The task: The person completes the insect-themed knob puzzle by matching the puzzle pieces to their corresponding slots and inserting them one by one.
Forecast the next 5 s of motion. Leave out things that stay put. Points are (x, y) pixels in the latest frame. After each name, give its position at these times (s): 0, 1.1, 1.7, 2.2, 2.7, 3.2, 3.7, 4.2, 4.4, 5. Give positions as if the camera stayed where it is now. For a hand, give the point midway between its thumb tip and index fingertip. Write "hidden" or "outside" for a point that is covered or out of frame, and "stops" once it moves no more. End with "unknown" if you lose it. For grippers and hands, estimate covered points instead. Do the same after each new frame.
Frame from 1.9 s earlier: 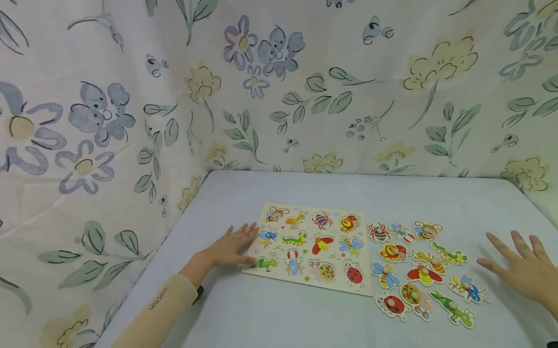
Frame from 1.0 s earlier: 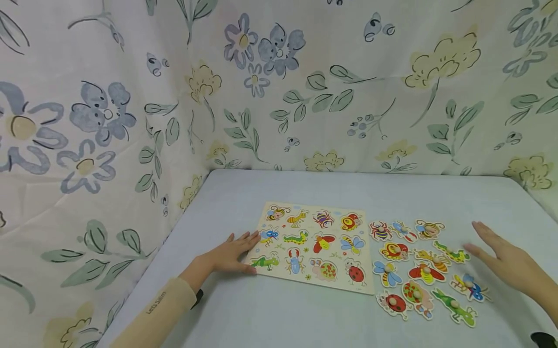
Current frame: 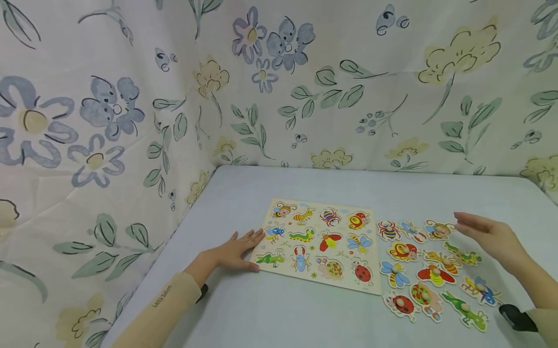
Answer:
bee puzzle piece: (439, 230) (439, 230) hidden hidden hidden (414, 224) (392, 222) (374, 222) (367, 221) (352, 220)
right hand: (459, 219) (440, 223) unknown

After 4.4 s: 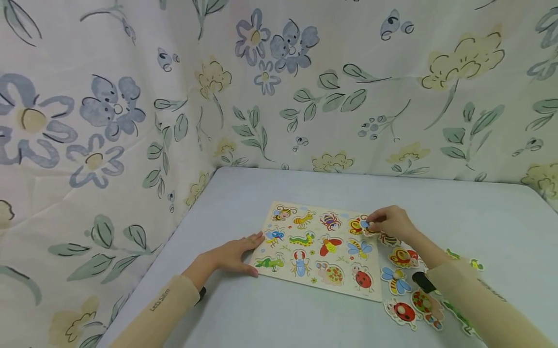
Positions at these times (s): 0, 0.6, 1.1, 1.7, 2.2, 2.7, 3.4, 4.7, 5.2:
bee puzzle piece: (369, 226) (353, 225) (332, 221) (323, 221) (317, 222) (310, 220) (303, 219) (290, 217) (285, 217)
right hand: (369, 226) (352, 224) (332, 220) (322, 220) (316, 220) (309, 219) (302, 218) (289, 216) (283, 214)

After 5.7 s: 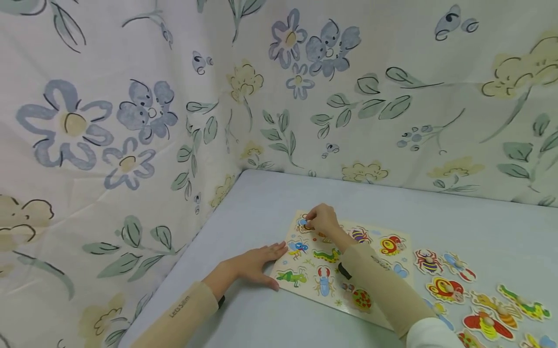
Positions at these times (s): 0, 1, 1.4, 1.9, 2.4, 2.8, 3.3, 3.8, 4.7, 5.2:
right hand: (306, 223) (303, 224) (302, 224) (304, 223) (315, 220) (329, 221) (341, 223) (351, 224) (372, 239) (397, 249)

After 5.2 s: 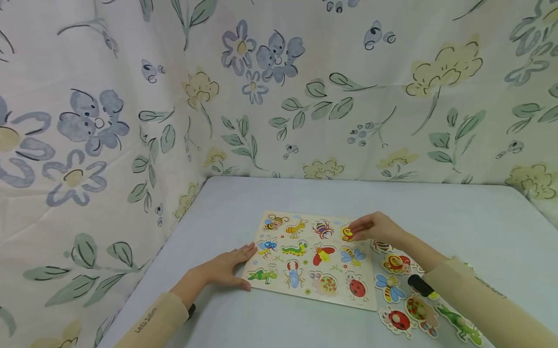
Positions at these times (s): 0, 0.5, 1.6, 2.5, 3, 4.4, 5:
yellow-orange ant puzzle piece: (435, 273) (435, 273) (435, 273) (433, 270) (434, 268) (385, 248) (367, 246)
right hand: (352, 235) (383, 248) (440, 267) (441, 276) (439, 272) (384, 255) (366, 251)

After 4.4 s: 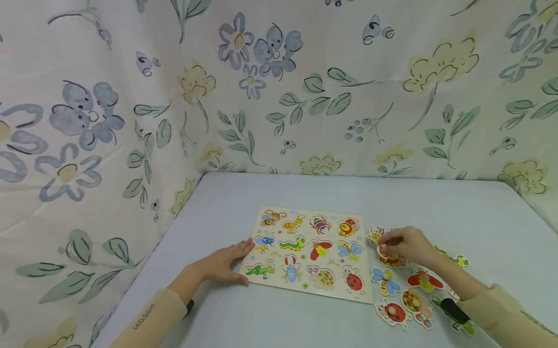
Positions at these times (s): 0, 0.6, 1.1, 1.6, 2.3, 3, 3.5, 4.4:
yellow-orange ant puzzle piece: (382, 243) (364, 241) (347, 240) (336, 240) (322, 233) (309, 231) (296, 227) (291, 226)
right hand: (381, 250) (363, 246) (346, 242) (335, 239) (320, 233) (307, 229) (297, 225) (290, 224)

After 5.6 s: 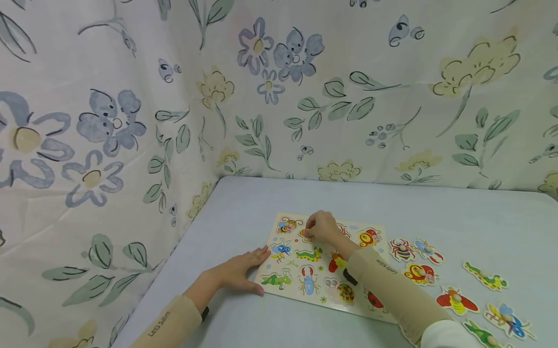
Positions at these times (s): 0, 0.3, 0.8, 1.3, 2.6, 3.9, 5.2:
striped spider puzzle piece: (402, 250) (402, 250) (402, 250) (402, 250) (402, 250) (404, 252) (378, 245)
right hand: (305, 234) (305, 234) (307, 235) (322, 228) (382, 237) (403, 252) (377, 244)

